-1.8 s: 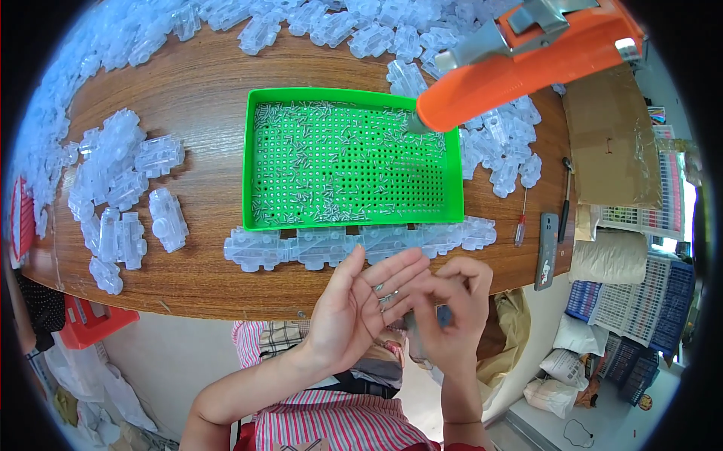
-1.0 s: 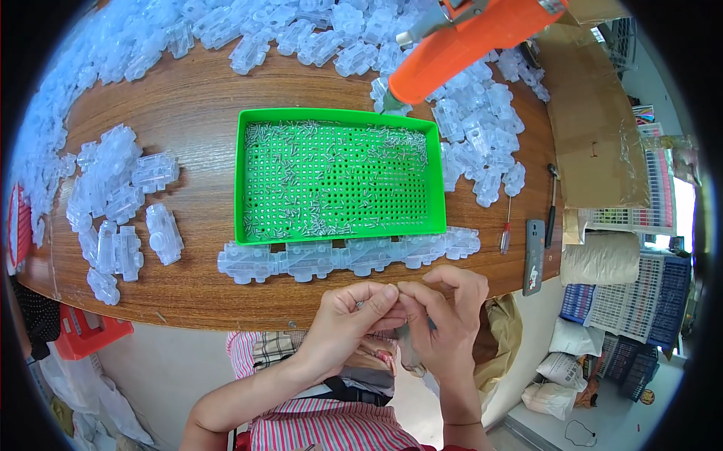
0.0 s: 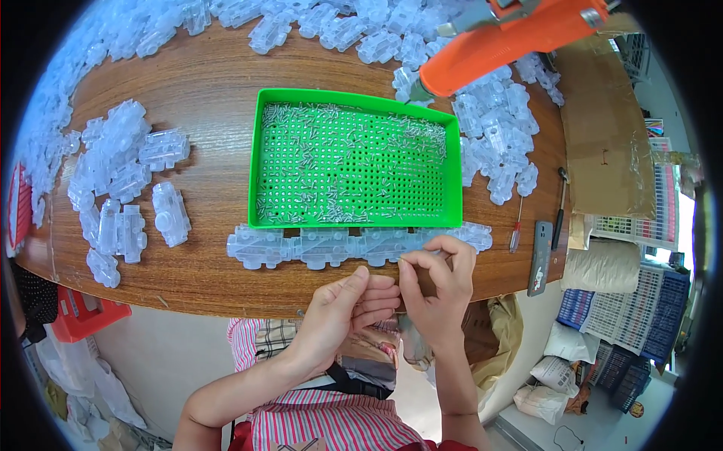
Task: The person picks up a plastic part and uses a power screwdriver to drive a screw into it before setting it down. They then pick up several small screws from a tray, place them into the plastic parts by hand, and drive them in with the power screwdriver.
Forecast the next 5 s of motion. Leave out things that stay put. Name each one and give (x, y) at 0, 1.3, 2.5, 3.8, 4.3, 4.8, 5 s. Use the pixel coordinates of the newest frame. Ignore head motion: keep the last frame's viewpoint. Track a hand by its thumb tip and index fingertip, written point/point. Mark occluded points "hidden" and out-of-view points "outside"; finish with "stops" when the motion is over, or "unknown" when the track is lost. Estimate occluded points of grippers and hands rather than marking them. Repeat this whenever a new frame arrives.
handful of small screws: hidden (372, 312) (331, 310) (317, 311) (321, 309) (324, 303) (325, 302)
left hand: (363, 267)/(391, 280) (355, 258)/(411, 271) (303, 261)/(365, 261) (300, 270)/(347, 264) (300, 266)/(353, 263) (288, 259)/(362, 255) (291, 260)/(358, 253)
right hand: (404, 266)/(409, 258) (384, 305)/(387, 296) (391, 268)/(396, 255) (365, 252)/(371, 242) (378, 264)/(376, 254) (343, 314)/(340, 305) (342, 313)/(341, 303)

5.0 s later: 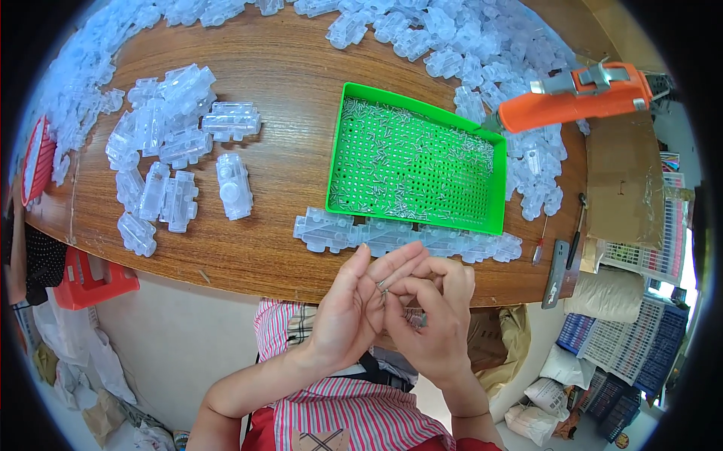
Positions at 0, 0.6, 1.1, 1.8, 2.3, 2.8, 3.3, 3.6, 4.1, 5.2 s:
handful of small screws: (382, 290) hidden hidden hidden (364, 293) (361, 294) hidden hidden hidden hidden
left hand: (358, 247)/(414, 248) (398, 276)/(417, 288) (395, 278)/(403, 291) (355, 264)/(379, 273) (330, 241)/(397, 247) (328, 251)/(386, 243) (339, 257)/(379, 254) (329, 264)/(366, 259) (331, 263)/(369, 257) (347, 270)/(374, 266)
right hand: (394, 301)/(398, 291) (412, 297)/(421, 284) (415, 295)/(420, 286) (403, 257)/(406, 252) (391, 302)/(392, 291) (376, 303)/(376, 293) (389, 273)/(393, 264) (391, 251)/(394, 244) (385, 246)/(385, 236) (370, 282)/(372, 270)

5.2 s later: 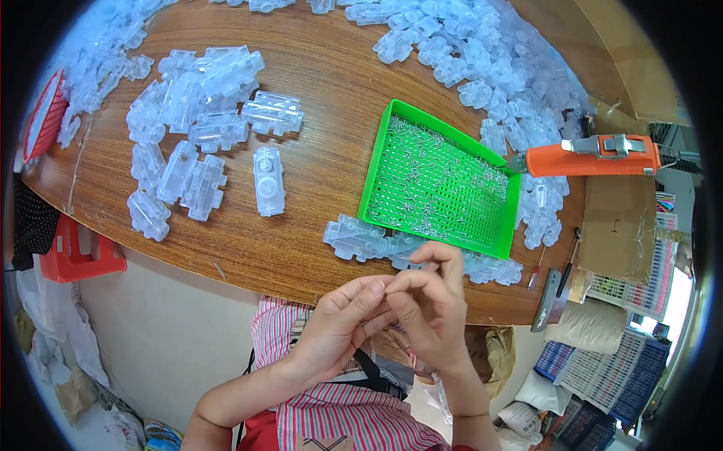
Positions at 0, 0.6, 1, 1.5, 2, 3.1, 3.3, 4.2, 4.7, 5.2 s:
left hand: (369, 280)/(392, 278) (355, 269)/(380, 271) (351, 265)/(379, 266) (352, 267)/(380, 266) (338, 256)/(391, 266) (337, 259)/(389, 262) (335, 259)/(380, 258) unknown
right hand: (393, 293)/(396, 282) (394, 258)/(398, 252) (389, 255)/(392, 248) (391, 254)/(393, 248) (401, 274)/(403, 265) (378, 295)/(384, 287) (399, 283)/(408, 279) (372, 264)/(368, 255) (351, 303)/(354, 292) (349, 303)/(355, 286)

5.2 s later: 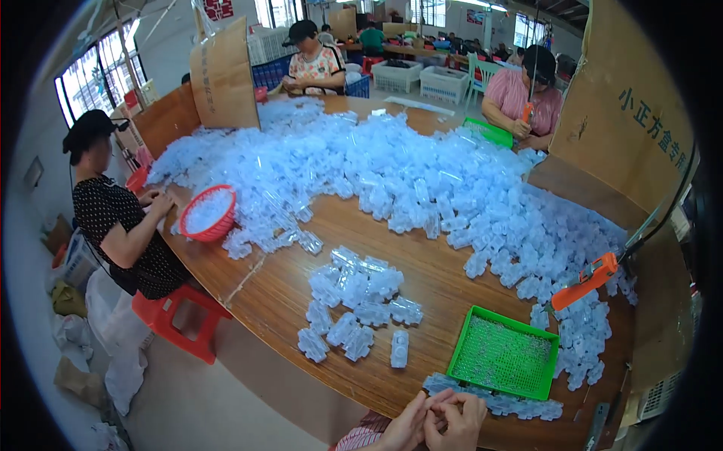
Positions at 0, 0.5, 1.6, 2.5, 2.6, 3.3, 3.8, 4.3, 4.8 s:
left hand: (417, 394)/(450, 392) (431, 399)/(457, 399) (425, 403)/(434, 415) (399, 394)/(411, 403) (398, 395)/(410, 403) (482, 311)/(492, 325) (496, 324)/(506, 311) (116, 298)/(144, 305) unknown
right hand: (430, 416)/(436, 406) (445, 419)/(447, 414) (455, 407)/(460, 405) (436, 389)/(435, 381) (440, 389)/(438, 381) (487, 427)/(487, 429) (444, 435)/(445, 424) (487, 372)/(494, 369) (578, 298)/(597, 279)

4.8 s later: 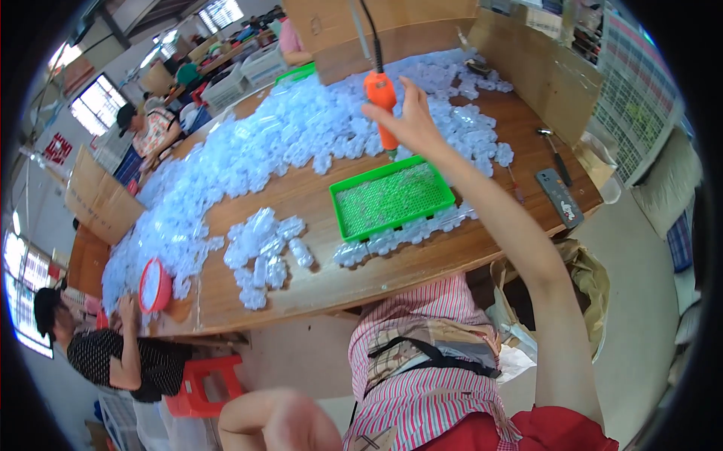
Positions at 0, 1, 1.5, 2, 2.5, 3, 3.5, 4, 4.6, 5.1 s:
orange power screwdriver: (383, 108) (372, 174) (380, 166) (397, 194) (397, 237) (401, 248) (400, 257) (400, 227) (398, 240) (399, 250)
clear plastic part: hidden (351, 267) (379, 306) (381, 300) (380, 297) (381, 296) (378, 295) (374, 296) (375, 292) (369, 290)
left hand: outside (365, 282)/(340, 258) (405, 304)/(372, 308) (396, 298)/(402, 301) (397, 297)/(404, 300) (400, 297)/(404, 298) (400, 297)/(404, 300) (394, 300)/(394, 300) (398, 298)/(394, 302) (400, 298)/(394, 302)
right hand: (372, 112)/(392, 90) (348, 186)/(347, 179) (384, 141)/(360, 138) (372, 207)/(365, 193) (386, 240)/(370, 246) (382, 260)/(373, 260) (375, 284)/(366, 267) (381, 235)/(373, 236) (383, 251)/(372, 252) (374, 273)/(370, 264)

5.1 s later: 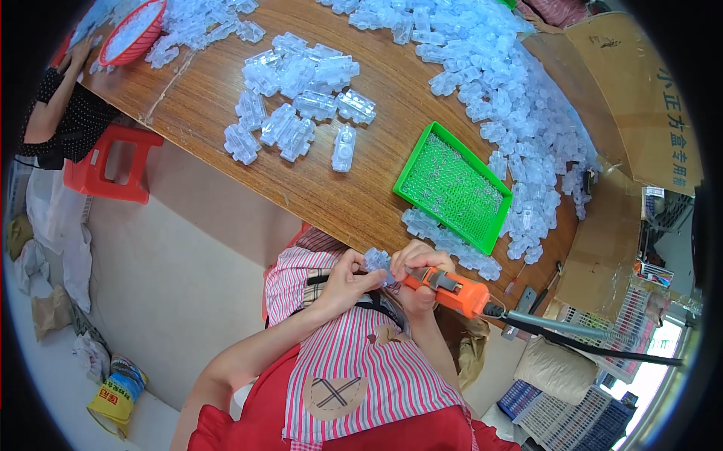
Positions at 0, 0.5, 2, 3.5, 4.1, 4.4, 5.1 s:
orange power screwdriver: (447, 289) (483, 285) (505, 269) (521, 271) (501, 282) (477, 286) (450, 294)
clear plastic part: (378, 265) (369, 266) (359, 247) (332, 129) stops
clear plastic part: (419, 222) (419, 222) (419, 222) (365, 208) stops
clear plastic part: (448, 241) (448, 241) hidden (408, 234) (366, 283) (371, 273) (375, 275)
left hand: (380, 271)/(369, 262) (372, 272)/(360, 260) (364, 256)/(343, 238) (401, 248)/(422, 222) (381, 296)/(364, 273) (382, 274)/(378, 271) (382, 277)/(377, 273)
right hand: (422, 299)/(410, 258) (486, 299)/(453, 255) (506, 283)/(476, 237) (511, 267)/(499, 241) (496, 293)/(474, 253) (467, 299)/(439, 256) (427, 304)/(415, 265)

